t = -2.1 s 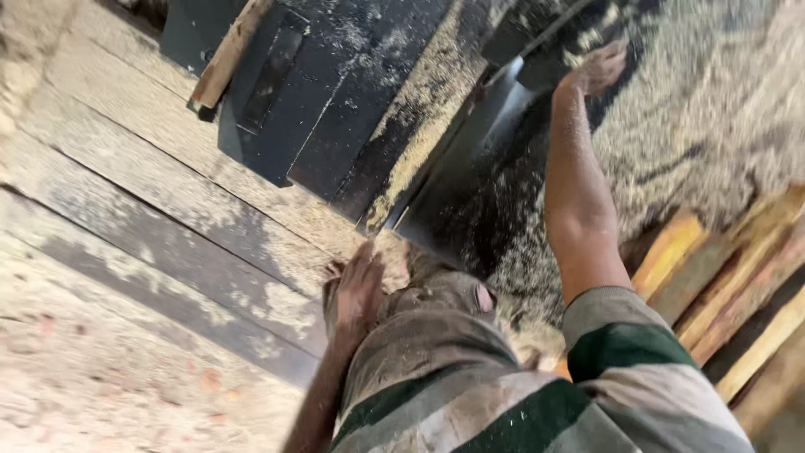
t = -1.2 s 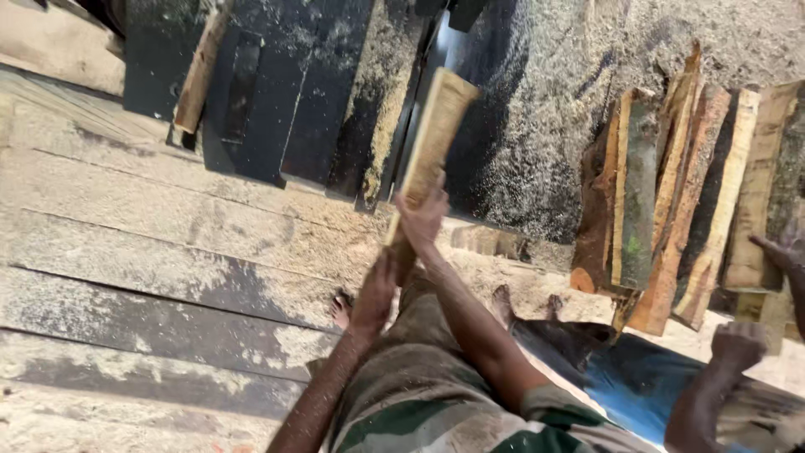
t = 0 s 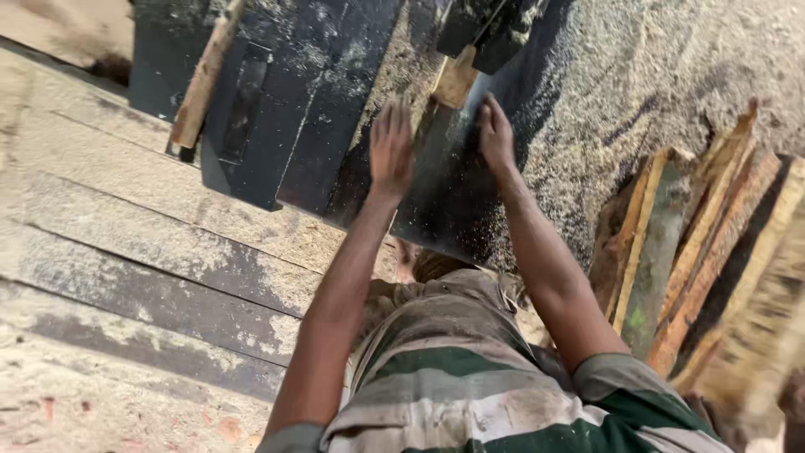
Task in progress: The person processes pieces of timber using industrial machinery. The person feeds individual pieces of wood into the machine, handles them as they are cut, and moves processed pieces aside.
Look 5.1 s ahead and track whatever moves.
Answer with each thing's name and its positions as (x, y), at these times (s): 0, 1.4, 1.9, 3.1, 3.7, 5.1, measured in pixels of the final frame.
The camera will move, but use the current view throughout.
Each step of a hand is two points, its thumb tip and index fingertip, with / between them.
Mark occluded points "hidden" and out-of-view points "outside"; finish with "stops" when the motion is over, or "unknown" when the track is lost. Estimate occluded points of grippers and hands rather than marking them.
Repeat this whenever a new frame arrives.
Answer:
tan wood plank: (455, 78) (429, 138) (430, 120) hidden hidden hidden
mossy bark slab with yellow edge: (654, 252) (654, 252) (654, 252) (406, 180) (432, 112) (454, 95)
thin slab with ragged end: (704, 220) (704, 220) (704, 220) (704, 220) (704, 220) (606, 270)
left hand: (415, 132)/(403, 96) (369, 261)/(386, 231) (409, 179)/(422, 151) (386, 275)/(364, 249) (433, 151)/(420, 120) (430, 339)/(432, 309)
right hand: (482, 95)/(485, 73) (403, 122)/(457, 113) (540, 220)/(582, 204) (378, 179)/(424, 170) (439, 117)/(463, 95) (560, 323)/(552, 329)

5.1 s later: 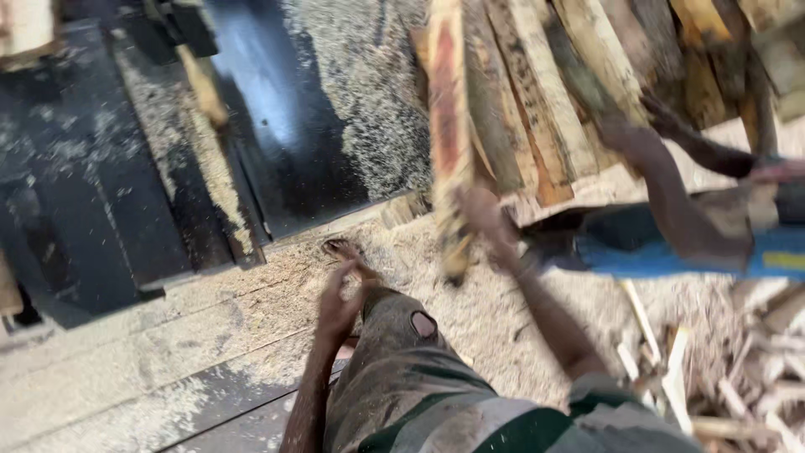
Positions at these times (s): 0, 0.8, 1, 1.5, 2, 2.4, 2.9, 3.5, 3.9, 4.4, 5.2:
thin slab with ragged end: (449, 126) (216, 167) (201, 148) (185, 96) (206, 97) (206, 97) hidden hidden hidden hidden hidden
thick gray-barked timber: (491, 113) (491, 113) (491, 113) (491, 113) (491, 113) (483, 94) (473, 115) (398, 170) (292, 221) (243, 170) (214, 128)
left hand: (369, 287)/(355, 266) (292, 279)/(257, 269) (272, 236)/(218, 223) (232, 135)/(186, 111) (290, 232)/(258, 212) (335, 320)/(327, 317) (332, 295)/(317, 289) (374, 289)/(366, 273) (327, 298)/(324, 310) (281, 254)/(286, 267) (259, 210)/(234, 185)
right hand: (447, 189)/(453, 201) (215, 234)/(252, 194) (196, 195)/(236, 160) (281, 120)/(299, 77) (468, 155)/(522, 134) (454, 180)/(523, 133) (455, 185)/(499, 159) (421, 250)/(414, 235) (314, 278)/(326, 245) (275, 226)/(290, 203) (217, 148)/(238, 124)

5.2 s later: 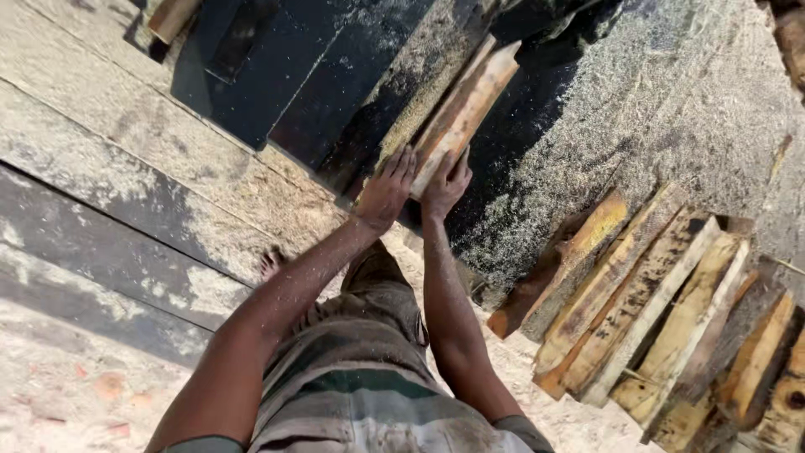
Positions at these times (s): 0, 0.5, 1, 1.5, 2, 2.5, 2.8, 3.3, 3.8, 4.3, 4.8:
thick gray-barked timber: (463, 116) (484, 83) (528, 76) (570, 70) (431, 182) (459, 130) (476, 104) (487, 75) outside (500, 162) (451, 122)
left hand: (401, 183)/(413, 151) (448, 121)/(457, 85) (363, 247)/(364, 230) (319, 260)/(314, 244) (348, 269)/(372, 246) (394, 193)/(409, 165) (423, 159)/(440, 127) (427, 132)/(427, 96) (335, 259)/(325, 239) (356, 285)/(361, 251) (373, 231)/(383, 202)
right hand: (455, 137)/(476, 131) (506, 66)/(523, 64) outside/(573, 2) (552, 129)/(572, 129) (396, 170)/(468, 169) (451, 114)/(486, 106) (487, 128)/(484, 110) (540, 49)/(534, 39) (572, 99)/(569, 93) (450, 174)/(508, 168) (403, 141)/(463, 139)

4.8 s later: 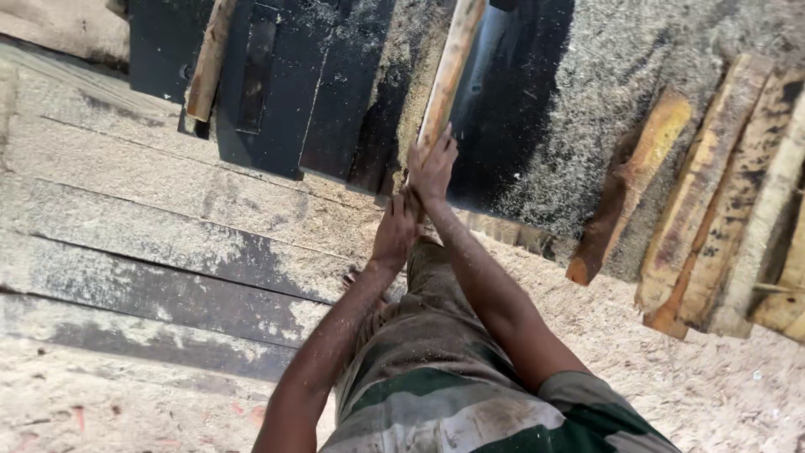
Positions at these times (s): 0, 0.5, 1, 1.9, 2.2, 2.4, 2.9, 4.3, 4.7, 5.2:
thick gray-barked timber: (444, 88) (454, 61) (464, 33) hidden hidden hidden hidden hidden hidden hidden
crooked yellow-orange wood piece: (629, 182) (629, 182) (629, 182) (527, 210) (477, 217) (454, 187) (444, 99) (447, 42) (447, 42) hidden
pale timber with black spots: (758, 201) (758, 201) (758, 201) (758, 201) (758, 201) (758, 201) (758, 201) (758, 201) (722, 253) (580, 189)
left hand: (414, 217)/(411, 187) (429, 133)/(429, 90) (419, 85)/(424, 60) (474, 303)/(466, 257) (432, 272)/(437, 271) (399, 248)/(420, 254) (414, 187)/(395, 158) (400, 251)/(386, 221) (387, 275)/(379, 256) (505, 283)/(483, 247)
right hand: (405, 124)/(461, 99) (473, 64)/(470, 50) (489, 91)/(491, 79) (485, 238)/(498, 237) (452, 248)/(476, 232) (418, 212)/(454, 195) (409, 111)/(458, 95) (612, 282)/(672, 290) (695, 272)/(788, 282) (507, 244)/(554, 246)

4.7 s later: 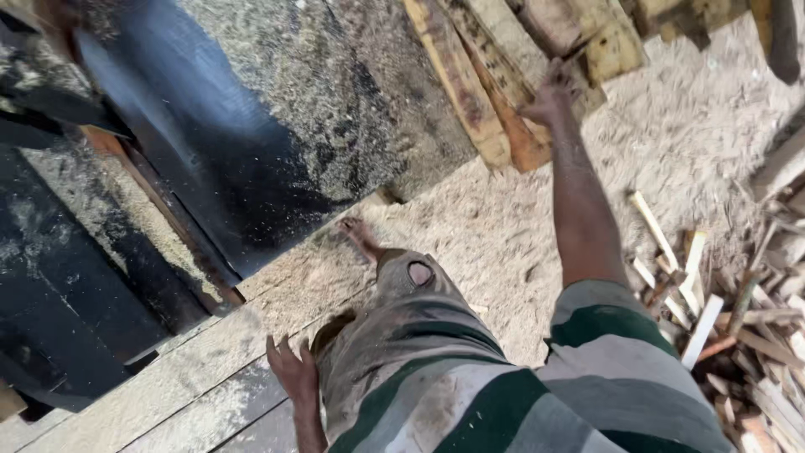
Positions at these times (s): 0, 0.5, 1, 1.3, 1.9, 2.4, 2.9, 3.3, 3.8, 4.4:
pale timber with black spots: (513, 57) (355, 132) (292, 274) (231, 235) (189, 204) (161, 170) (126, 140) stops
yellowish slab with purple stain: (455, 82) (455, 82) (455, 82) (455, 82) (455, 82) (455, 82) (455, 82) (455, 82) (369, 82) (267, 268)
left hand: (304, 336)/(284, 330) (369, 266)/(340, 248) (344, 363)/(318, 350) (279, 330)/(272, 320) (268, 293)/(204, 309) (202, 244)/(163, 218) (158, 210)/(125, 198) (298, 372)/(274, 368) (340, 262)/(314, 242) (336, 364)/(336, 352)
right hand: (499, 101)/(567, 35) (333, 242)/(382, 196) (309, 330)/(315, 293) (232, 297)/(238, 254) (187, 250)/(192, 211) (139, 186)/(146, 161) (141, 148)/(147, 92) (456, 153)/(496, 111) (363, 187)/(353, 188) (271, 334)/(286, 282)

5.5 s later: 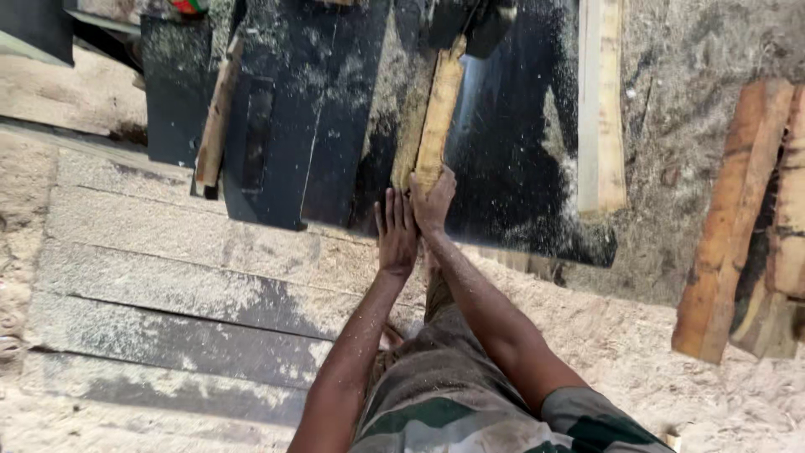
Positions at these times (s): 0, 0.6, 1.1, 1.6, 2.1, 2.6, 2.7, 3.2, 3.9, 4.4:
pale timber with black spots: (601, 107) (614, 79) (475, 209) (431, 190) (438, 168) (437, 140) (439, 127) (457, 89) stops
yellowish slab with purple stain: (438, 120) (447, 90) (444, 95) hidden hidden hidden hidden hidden hidden hidden
long pale yellow timber: hidden hidden hidden hidden hidden hidden outside outside outside (639, 321)
left hand: (421, 216)/(406, 183) (461, 145)/(432, 99) (427, 297)/(426, 295) (407, 281)/(399, 280) (414, 262)/(368, 239) (410, 238)/(412, 212) (419, 214)/(416, 188) (445, 103)/(427, 91) (417, 308)/(412, 292) (490, 332)/(472, 303)
right hand: (406, 154)/(442, 140) (565, 140)/(641, 110) (436, 279)/(464, 259) (394, 192)/(450, 165) (417, 165)/(463, 138) (444, 179)/(446, 163) (448, 152)/(451, 139) (491, 108)/(504, 93) (702, 247)/(755, 240) (487, 299)/(518, 294)

